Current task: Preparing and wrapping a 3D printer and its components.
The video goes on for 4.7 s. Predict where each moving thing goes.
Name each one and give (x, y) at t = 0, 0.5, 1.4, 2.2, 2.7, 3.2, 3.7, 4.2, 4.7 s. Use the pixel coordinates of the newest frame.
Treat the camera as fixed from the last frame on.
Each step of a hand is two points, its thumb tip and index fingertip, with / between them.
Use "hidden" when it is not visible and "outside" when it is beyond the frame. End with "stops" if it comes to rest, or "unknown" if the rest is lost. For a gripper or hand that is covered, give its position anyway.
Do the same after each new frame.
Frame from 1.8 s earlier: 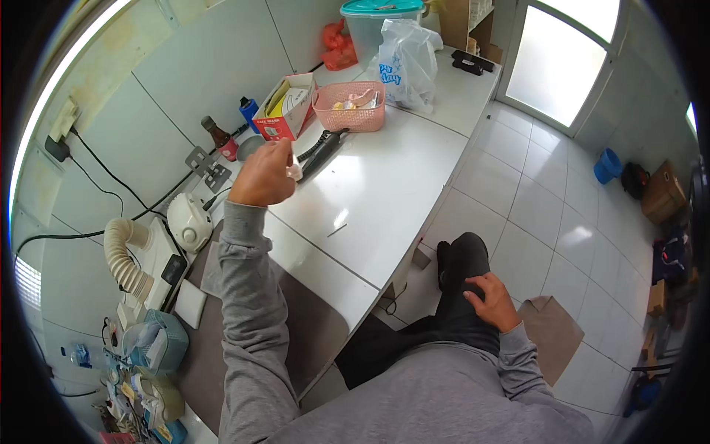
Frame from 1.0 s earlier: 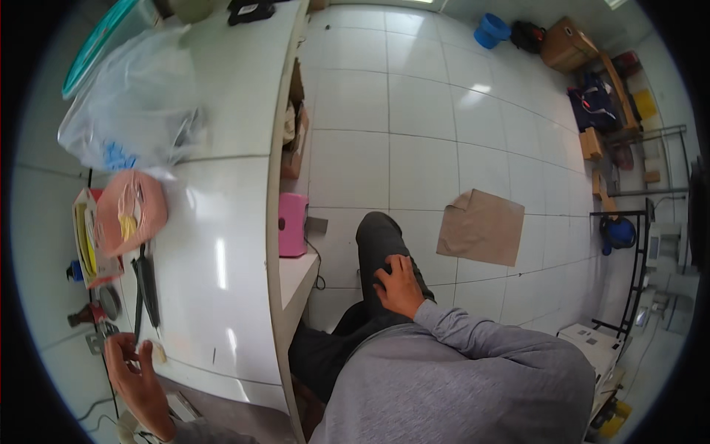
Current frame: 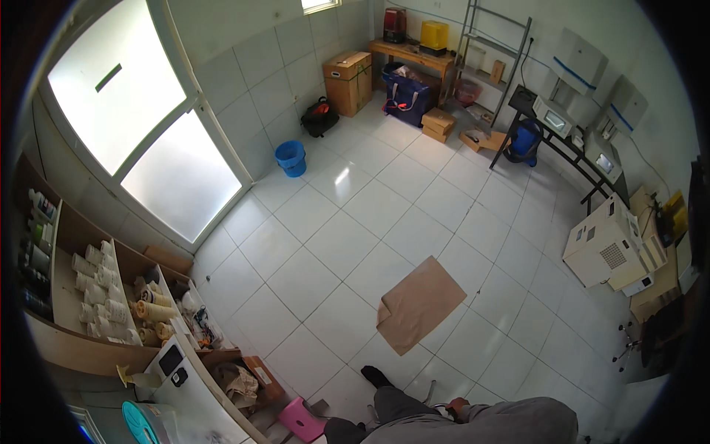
left hand: outside (294, 389)/(283, 381) (344, 166)/(344, 169) (338, 127)/(336, 133) (341, 107)/(340, 110) (347, 87)/(348, 91) (376, 39)/(373, 41) (390, 34)/(384, 35) (391, 33)/(385, 36)
right hand: (444, 413)/(448, 413) (406, 316)/(410, 321) (427, 255)/(430, 257) (412, 134)/(413, 139) (409, 109)/(412, 114) (396, 57)/(395, 60) (410, 38)/(409, 42) (410, 13)/(412, 15) (410, 14)/(409, 16)

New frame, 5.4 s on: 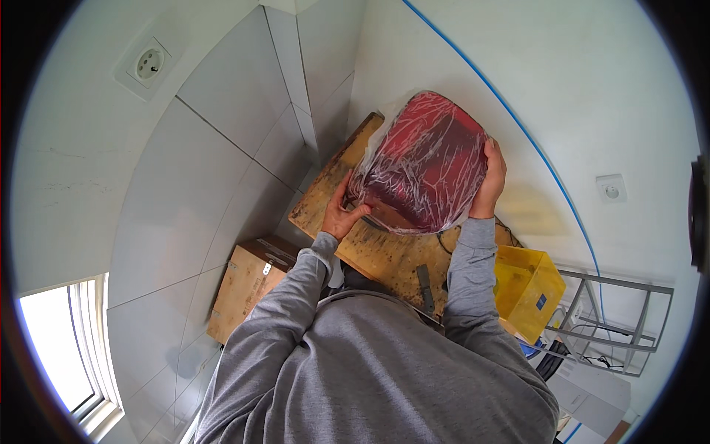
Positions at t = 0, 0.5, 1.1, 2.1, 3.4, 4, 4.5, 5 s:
red plastic-wrapped printer cover: (422, 163) (422, 163) (422, 163) (500, 138) (236, 284) (244, 321) stops
left hand: (370, 210)/(350, 172) (371, 212)/(349, 171) (371, 212)/(348, 170) (413, 196)/(372, 106) (228, 301)/(220, 287) (241, 329)/(235, 319) stops
right hand: (493, 140)/(479, 132) (500, 153)/(483, 138) (491, 170)/(470, 151) (546, 181)/(531, 153) (287, 272)/(274, 240) (268, 317)/(260, 288) (267, 323)/(256, 294) (265, 324)/(254, 295)

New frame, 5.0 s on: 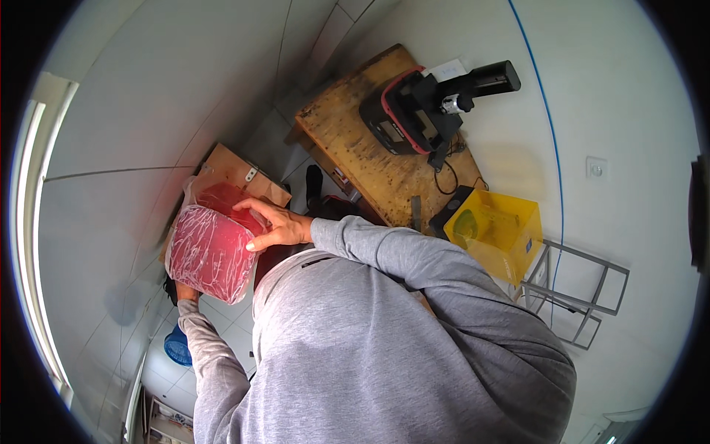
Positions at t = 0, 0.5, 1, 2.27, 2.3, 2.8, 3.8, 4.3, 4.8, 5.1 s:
left hand: (189, 262)/(186, 255) (187, 268)/(182, 257) (154, 282)/(150, 273) (189, 236)/(179, 226) (190, 235)/(180, 225) (190, 238)/(181, 228) (189, 239)/(182, 229) (180, 237)/(170, 230) (183, 235)/(171, 222) (177, 238)/(167, 223)
right hand: (251, 249)/(234, 209) (251, 251)/(236, 211) (337, 213)/(337, 208) (503, 78)/(516, 65) (504, 78)/(516, 65) (507, 76)/(515, 63) (506, 78)/(516, 65) (440, 165)/(434, 172) (389, 194)/(390, 205) (390, 192)/(390, 202)

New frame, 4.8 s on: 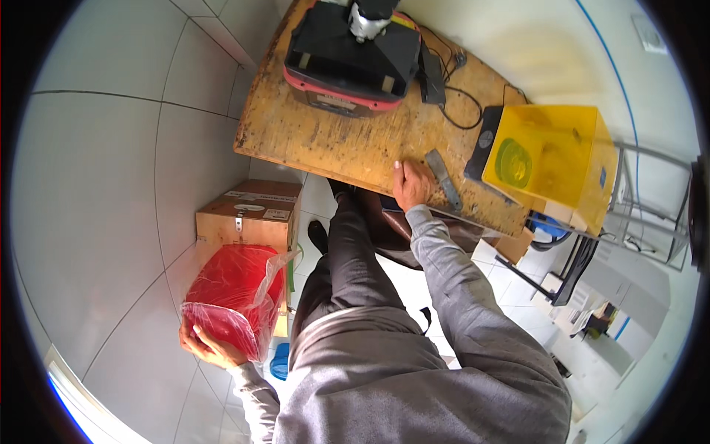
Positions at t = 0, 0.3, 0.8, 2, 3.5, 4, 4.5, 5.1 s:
left hand: (194, 327)/(185, 317) (190, 332)/(181, 320) (188, 331)/(179, 321) (195, 309)/(171, 314) (342, 303)/(343, 294) (326, 324)/(324, 325) (341, 334)/(338, 328) (345, 324)/(345, 320)
right hand: (396, 164)/(405, 176) (397, 162)/(404, 172) (393, 161)/(401, 172) (385, 164)/(393, 172) (450, 312)/(447, 315) (431, 276)/(433, 275) (448, 286)/(449, 289) (461, 264)/(460, 262)

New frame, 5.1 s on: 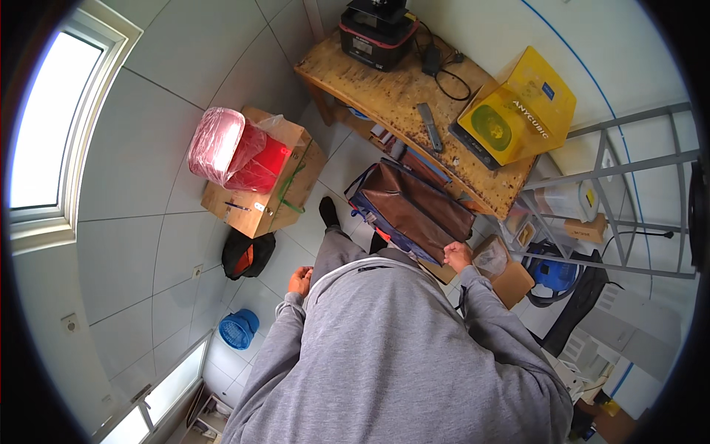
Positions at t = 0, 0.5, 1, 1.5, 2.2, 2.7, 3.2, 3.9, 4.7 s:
left hand: (311, 269)/(313, 267) (281, 255)/(283, 254) (269, 238)/(272, 236) (274, 232)/(277, 235) (378, 21)/(361, 7) (392, 15)/(386, 3) stops
right hand: (445, 250)/(444, 248) (407, 227)/(407, 230) (388, 170)/(388, 170) (398, 33)/(407, 31) outside outside/(404, 2) (390, 4)/outside stops

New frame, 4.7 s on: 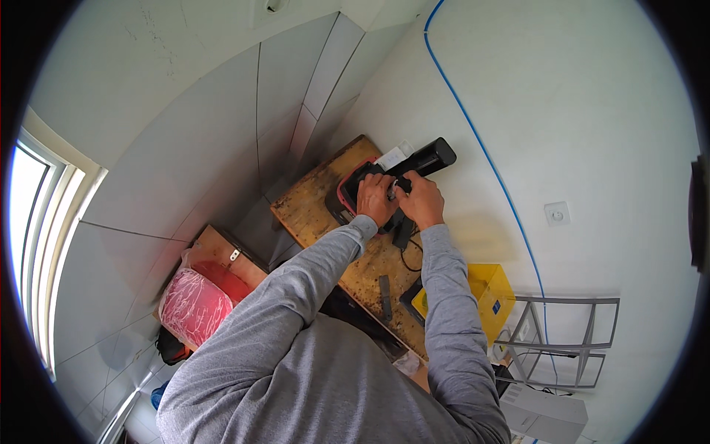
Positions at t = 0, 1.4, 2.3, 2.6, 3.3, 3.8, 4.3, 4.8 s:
black build plate with silver mount and knob: (389, 192) (306, 173) (349, 238) (351, 237) (342, 229) (339, 229) (335, 230) (334, 231)
left hand: (396, 196)/(392, 180) (300, 178)/(313, 160) (339, 217)/(343, 203) (343, 221)/(345, 210) (339, 219)/(341, 208) (335, 218)/(337, 210) (331, 221)/(334, 210) (328, 219)/(332, 208)
right hand: (397, 189)/(407, 177) (368, 291)/(368, 283) (360, 216)/(359, 207) (365, 193)/(360, 181) (372, 198)/(365, 188) (376, 190)/(368, 186) (369, 194)/(360, 189) (379, 189)/(368, 184)

